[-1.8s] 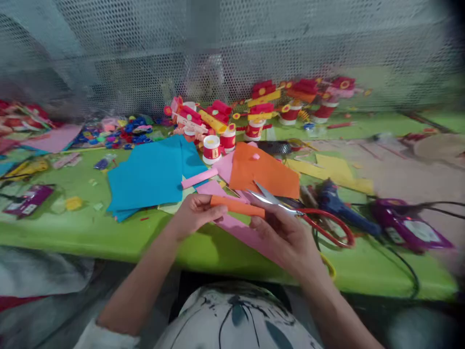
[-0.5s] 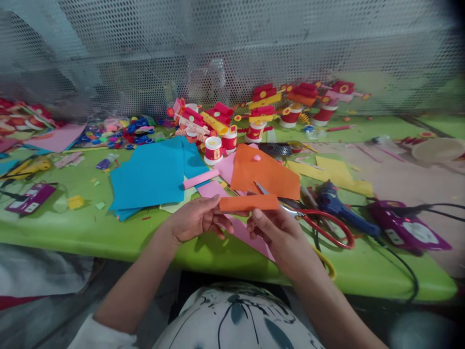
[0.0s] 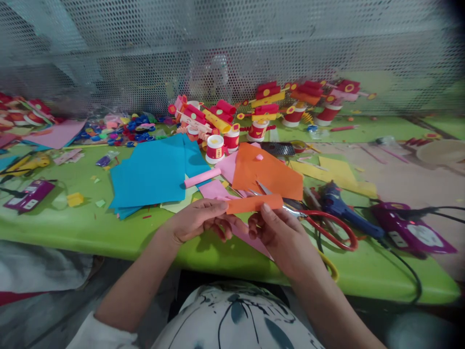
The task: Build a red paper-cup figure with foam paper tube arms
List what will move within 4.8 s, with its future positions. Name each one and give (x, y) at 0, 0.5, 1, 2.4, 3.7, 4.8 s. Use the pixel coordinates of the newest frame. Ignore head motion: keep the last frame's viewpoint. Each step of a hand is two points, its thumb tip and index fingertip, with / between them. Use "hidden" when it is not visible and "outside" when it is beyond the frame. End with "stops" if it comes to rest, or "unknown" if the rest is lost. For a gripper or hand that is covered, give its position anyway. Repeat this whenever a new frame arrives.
orange foam tube: (254, 204) (254, 206) (248, 208) (245, 215) (234, 207) (236, 206)
left hand: (230, 204)/(242, 219) (238, 213)/(240, 220) (237, 209)/(241, 211) (229, 199)/(240, 201) (209, 179)/(221, 189) (233, 205)/(236, 206)
right hand: (261, 202)/(255, 211) (264, 202)/(254, 209) (265, 200)/(251, 201) (250, 222)/(245, 209) (251, 207)/(253, 196) (259, 208)/(257, 206)

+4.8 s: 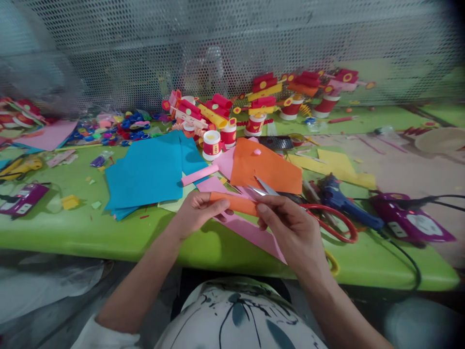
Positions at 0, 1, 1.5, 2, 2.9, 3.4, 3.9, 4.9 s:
orange foam tube: (235, 203) (228, 197) (225, 189) (211, 178) (224, 182) (227, 180) (232, 181) (231, 182)
blue hot glue gun: (339, 199) (339, 199) (339, 199) (337, 197) hidden hidden (273, 222) (273, 221)
left hand: (231, 201)/(235, 202) (223, 195)/(222, 197) (219, 188)/(223, 190) (202, 177)/(207, 178) (216, 186)/(224, 182) (225, 188)/(230, 185) (227, 194)/(238, 184) (227, 195)/(239, 186)

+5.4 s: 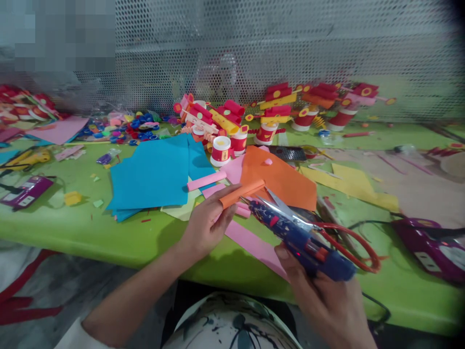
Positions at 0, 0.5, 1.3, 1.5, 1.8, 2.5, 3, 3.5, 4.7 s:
blue hot glue gun: (302, 240) (307, 239) (315, 235) (320, 235) (318, 235) (314, 242) (307, 243) (295, 248) (321, 239)
left hand: (237, 207)/(249, 196) (237, 207)/(249, 208) (237, 208)/(251, 198) (237, 208)/(252, 195) (238, 208)/(251, 192) (236, 208)/(252, 200) (237, 207)/(249, 208) (237, 209)/(249, 193) (237, 208)/(253, 198)
right hand: (280, 248)/(281, 254) (281, 244)/(286, 255) (288, 241)/(291, 251) (291, 238)/(292, 245) (289, 241)/(288, 244) (285, 242)/(283, 238) (280, 248)/(285, 257) (271, 254)/(277, 257) (291, 241)/(292, 248)

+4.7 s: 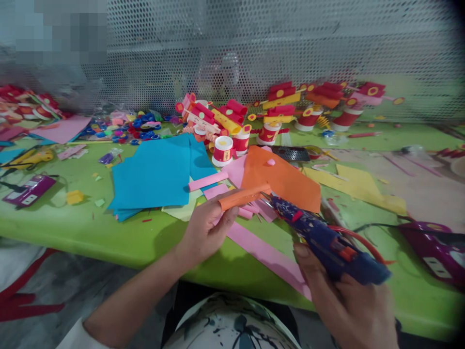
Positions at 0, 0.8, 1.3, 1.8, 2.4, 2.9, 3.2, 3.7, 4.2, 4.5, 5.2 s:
orange foam tube: (244, 196) (242, 195) (241, 196) (244, 198) (245, 198) (245, 198) (245, 198) (237, 196) (239, 198) (234, 194) (216, 181)
blue hot glue gun: (325, 242) hidden hidden (287, 255) (288, 255) (292, 254) (290, 255) (333, 241) (364, 213) (372, 210) (357, 217)
left hand: (239, 209)/(255, 199) (238, 207)/(248, 197) (238, 206)/(247, 200) (236, 209)/(250, 202) (238, 209)/(249, 200) (240, 209)/(250, 201) (239, 209)/(250, 202) (233, 209)/(239, 197) (236, 209)/(242, 196) (230, 206)/(235, 194) (217, 190)/(219, 181)

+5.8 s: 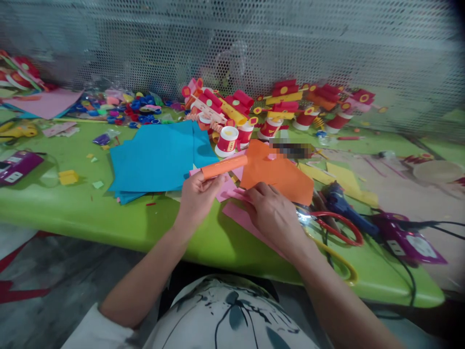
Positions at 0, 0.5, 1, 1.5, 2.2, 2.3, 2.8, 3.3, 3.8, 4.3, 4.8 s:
orange foam tube: (225, 167) (226, 169) (235, 173) (234, 173) (245, 194) (245, 193) (245, 193) (246, 192) (246, 193) (246, 195) (249, 197)
short pink foam tube: (238, 196) (239, 197) (245, 201) (247, 201) (261, 186) (259, 187) (260, 187) (257, 188) stops
left hand: (229, 174)/(227, 167) (231, 182)/(228, 172) (243, 189)/(238, 177) (241, 186)/(237, 178) (247, 199)/(246, 197) (247, 200)/(247, 198) (246, 198)/(248, 196) (248, 197)/(249, 196) (247, 198)/(248, 198) (248, 201)/(249, 197) (251, 203)/(248, 201)
right hand: (245, 199)/(246, 199) (234, 208)/(239, 198) (250, 202)/(242, 199) (250, 211)/(243, 199) (270, 192)/(266, 186) (269, 192)/(264, 186) (271, 192)/(266, 187) (269, 194)/(262, 189) (268, 194)/(261, 189) (270, 196)/(260, 189) (274, 194)/(259, 188)

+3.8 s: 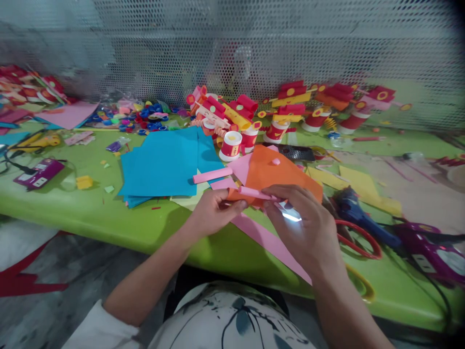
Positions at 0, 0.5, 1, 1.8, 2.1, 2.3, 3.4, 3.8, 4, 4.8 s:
right hand: (270, 201)/(263, 196) (272, 202)/(261, 196) (276, 201)/(261, 194) (263, 199)/(256, 194) (261, 199)/(254, 194) (260, 198)/(256, 196) (255, 197)/(251, 195) (257, 195)/(254, 197) (259, 193)/(254, 194) (260, 194)/(251, 190)

